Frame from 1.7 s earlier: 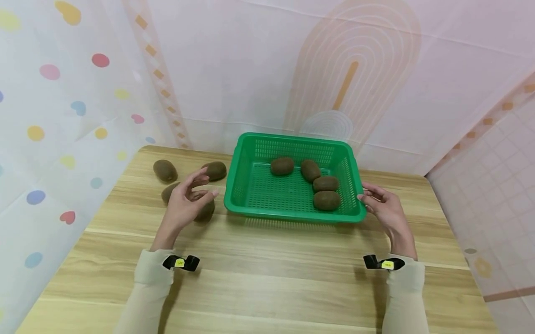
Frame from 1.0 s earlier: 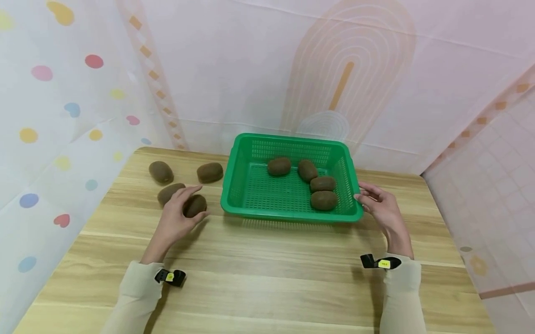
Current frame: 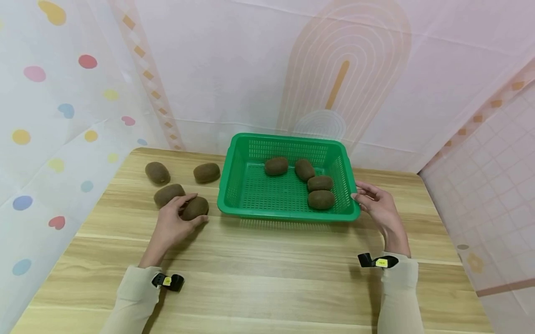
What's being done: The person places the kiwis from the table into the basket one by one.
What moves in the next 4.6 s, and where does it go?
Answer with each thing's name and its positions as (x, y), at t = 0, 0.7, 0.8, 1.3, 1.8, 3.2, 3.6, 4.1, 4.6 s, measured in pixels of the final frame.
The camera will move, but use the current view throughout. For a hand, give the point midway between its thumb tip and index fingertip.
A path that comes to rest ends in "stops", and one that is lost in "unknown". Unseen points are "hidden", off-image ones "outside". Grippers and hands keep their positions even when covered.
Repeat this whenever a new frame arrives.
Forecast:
brown kiwi: (195, 209) (192, 197) (192, 195) (195, 187) (205, 183) (237, 182) (250, 202) stops
left hand: (191, 204) (187, 193) (187, 191) (190, 182) (200, 178) (234, 179) (236, 178) (215, 168) (193, 169)

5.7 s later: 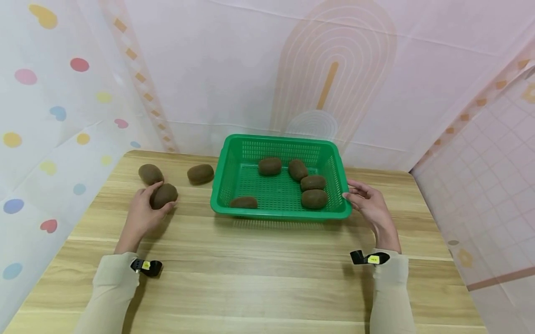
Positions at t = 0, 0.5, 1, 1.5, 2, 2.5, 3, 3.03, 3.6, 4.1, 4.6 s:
brown kiwi: (164, 196) (167, 196) (173, 190) (178, 185) (185, 179) (192, 175) (201, 173) (202, 173) (214, 170) (226, 167) (247, 169)
left hand: (158, 191) (160, 192) (166, 186) (172, 182) (178, 177) (185, 172) (195, 170) (196, 169) (208, 167) (221, 166) (223, 169)

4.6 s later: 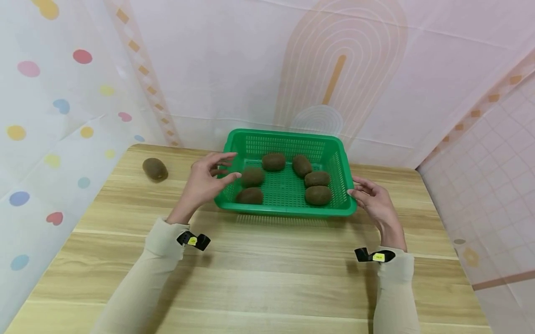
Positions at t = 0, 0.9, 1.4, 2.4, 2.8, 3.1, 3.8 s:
brown kiwi: (205, 169) (205, 169) (205, 169) (205, 169) (204, 167) (202, 164) (203, 158)
left hand: (227, 164) (198, 152) (196, 156) (196, 167) (195, 165) (193, 163) (195, 156)

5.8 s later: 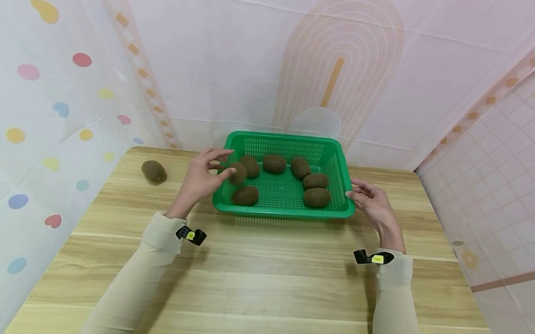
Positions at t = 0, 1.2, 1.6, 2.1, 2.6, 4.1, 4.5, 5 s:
brown kiwi: (234, 173) (262, 181) stops
brown kiwi: (154, 172) (154, 172) (154, 172) (154, 172) (154, 172) (165, 164) (172, 159) (188, 156)
left hand: (223, 162) (179, 145) (165, 145) (155, 151) (150, 157) (161, 159) (170, 154) (185, 152)

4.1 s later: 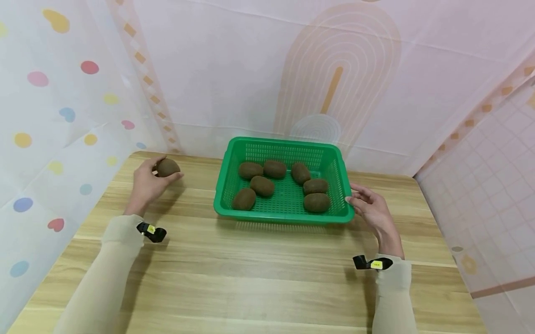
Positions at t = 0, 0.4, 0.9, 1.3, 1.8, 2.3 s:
brown kiwi: (167, 168) (175, 163) (190, 161) (200, 160) (217, 163) hidden
left hand: (163, 163) (172, 158) (187, 157) (196, 157) (213, 161) unknown

